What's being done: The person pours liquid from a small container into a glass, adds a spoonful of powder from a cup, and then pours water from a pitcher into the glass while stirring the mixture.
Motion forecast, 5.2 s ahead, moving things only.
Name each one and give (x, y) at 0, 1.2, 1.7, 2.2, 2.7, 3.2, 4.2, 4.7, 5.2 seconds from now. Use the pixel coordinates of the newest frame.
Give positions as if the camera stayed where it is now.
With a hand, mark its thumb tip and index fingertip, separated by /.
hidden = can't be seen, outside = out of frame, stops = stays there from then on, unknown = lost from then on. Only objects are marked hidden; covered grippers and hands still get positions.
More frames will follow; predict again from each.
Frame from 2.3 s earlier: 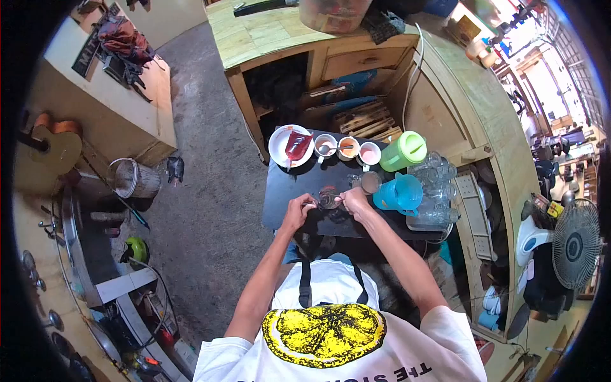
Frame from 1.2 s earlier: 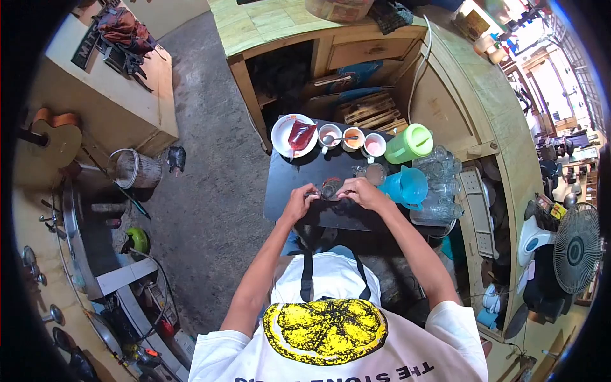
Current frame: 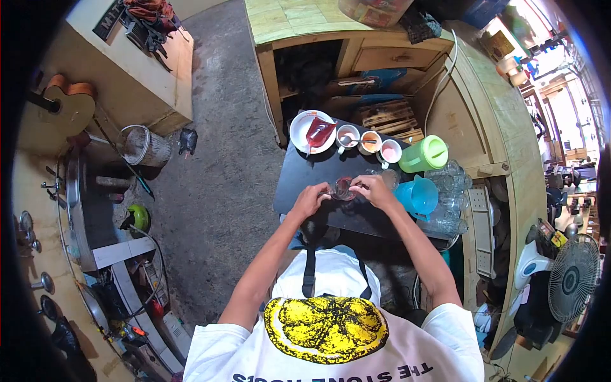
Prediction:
right hand: (352, 189)/(353, 185) (354, 182)/(353, 178) (349, 189)/(351, 185) (351, 196)/(352, 193) (362, 170)/(364, 178) (358, 174)/(357, 183) (347, 181)/(350, 187) (358, 193)/(357, 192) (357, 198)/(354, 197)

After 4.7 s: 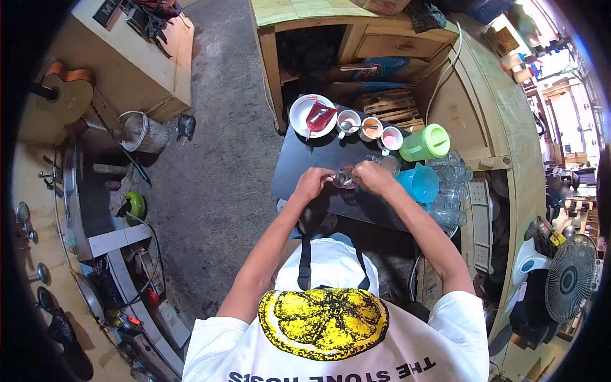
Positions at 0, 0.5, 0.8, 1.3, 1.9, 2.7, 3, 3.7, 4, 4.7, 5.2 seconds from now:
right hand: (358, 179)/(357, 177) (357, 184)/(354, 183) (357, 184)/(355, 180) (359, 175)/(356, 170) (357, 173)/(361, 171) (353, 179)/(354, 175) (360, 164)/(362, 165) (357, 170)/(352, 169) (350, 169)/(352, 167) (357, 170)/(352, 170) (360, 183)/(354, 177)

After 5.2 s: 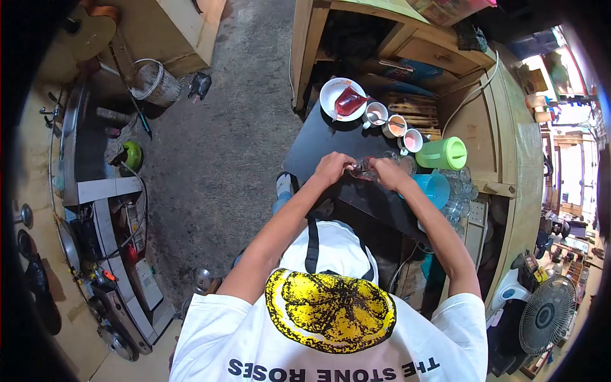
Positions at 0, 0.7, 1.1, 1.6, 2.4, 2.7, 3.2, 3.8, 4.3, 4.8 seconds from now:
metal tablespoon: (383, 119) (383, 119) (383, 119) (383, 119) (383, 119) (383, 119) (383, 119) (383, 119) (386, 111) (393, 111)
right hand: (378, 176)/(373, 168) (376, 164)/(376, 166) (383, 168)/(379, 163) (372, 168)/(372, 163) (384, 175)/(383, 170) (386, 175)/(388, 168) (396, 184)/(395, 181) (396, 119)/(402, 123) (396, 107)/(395, 109) (403, 116)/(402, 113)

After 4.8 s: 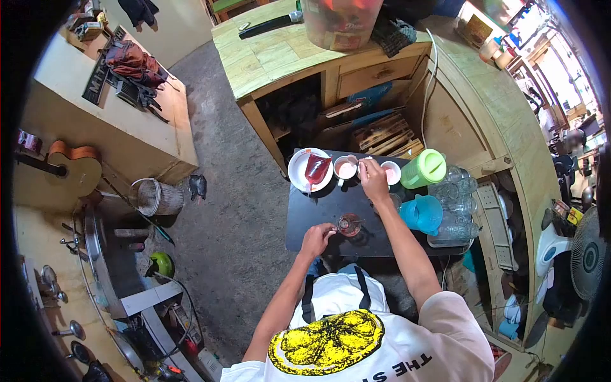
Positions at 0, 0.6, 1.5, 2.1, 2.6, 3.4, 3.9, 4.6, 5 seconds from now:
metal tablespoon: (352, 163) (353, 170) (350, 172) (350, 172) (349, 172) (348, 172) (349, 172) (374, 171) (379, 172)
right hand: (362, 165)/(360, 161) (359, 171)/(359, 169) (361, 171)/(355, 173) (364, 171)/(355, 173) (363, 172)/(356, 171) (363, 172)/(355, 173) (366, 173)/(357, 174) (383, 168)/(378, 167) (392, 165)/(389, 165)

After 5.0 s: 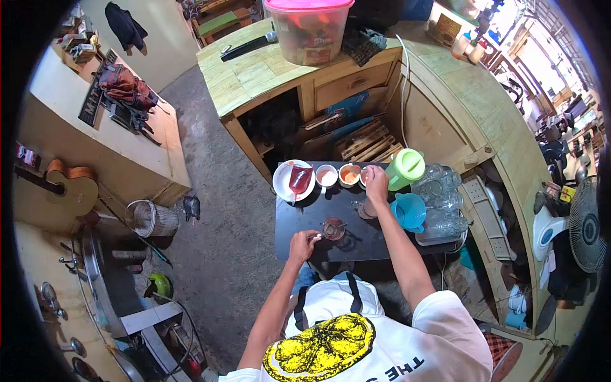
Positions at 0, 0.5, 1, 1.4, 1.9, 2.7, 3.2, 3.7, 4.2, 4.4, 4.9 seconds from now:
metal tablespoon: (358, 176) (358, 175) (358, 175) (358, 173) (359, 174) (373, 186) (350, 222) (341, 230) (364, 190) (358, 176) (354, 173)
right hand: (370, 167)/(367, 168) (363, 169)/(363, 173) (369, 168)/(364, 173) (372, 168)/(366, 171) (374, 171)/(367, 174) (390, 184)/(382, 186) (372, 221)/(366, 222) (349, 238)/(348, 234) (383, 196)/(378, 194) (370, 173)/(368, 174) (408, 187)/(407, 180)

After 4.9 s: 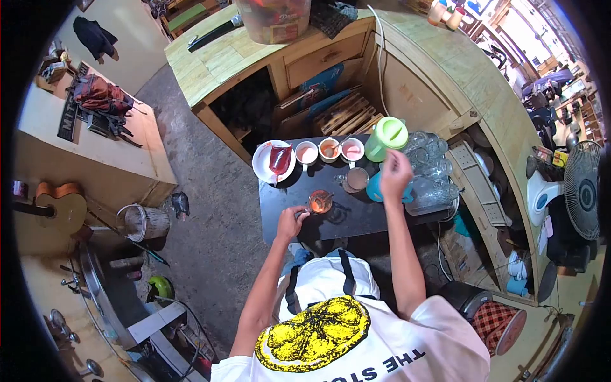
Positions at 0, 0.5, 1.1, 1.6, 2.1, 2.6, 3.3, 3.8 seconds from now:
blue plastic pitcher: (384, 188) (392, 184) (392, 196) (378, 218) (358, 217) stops
right hand: (390, 155)/(389, 148) (411, 193)/(403, 199) (412, 203)/(407, 214) (400, 218)/(404, 234) (377, 213)/(388, 230) (367, 209)/(381, 227) (358, 213)/(372, 226) (358, 213)/(374, 224)

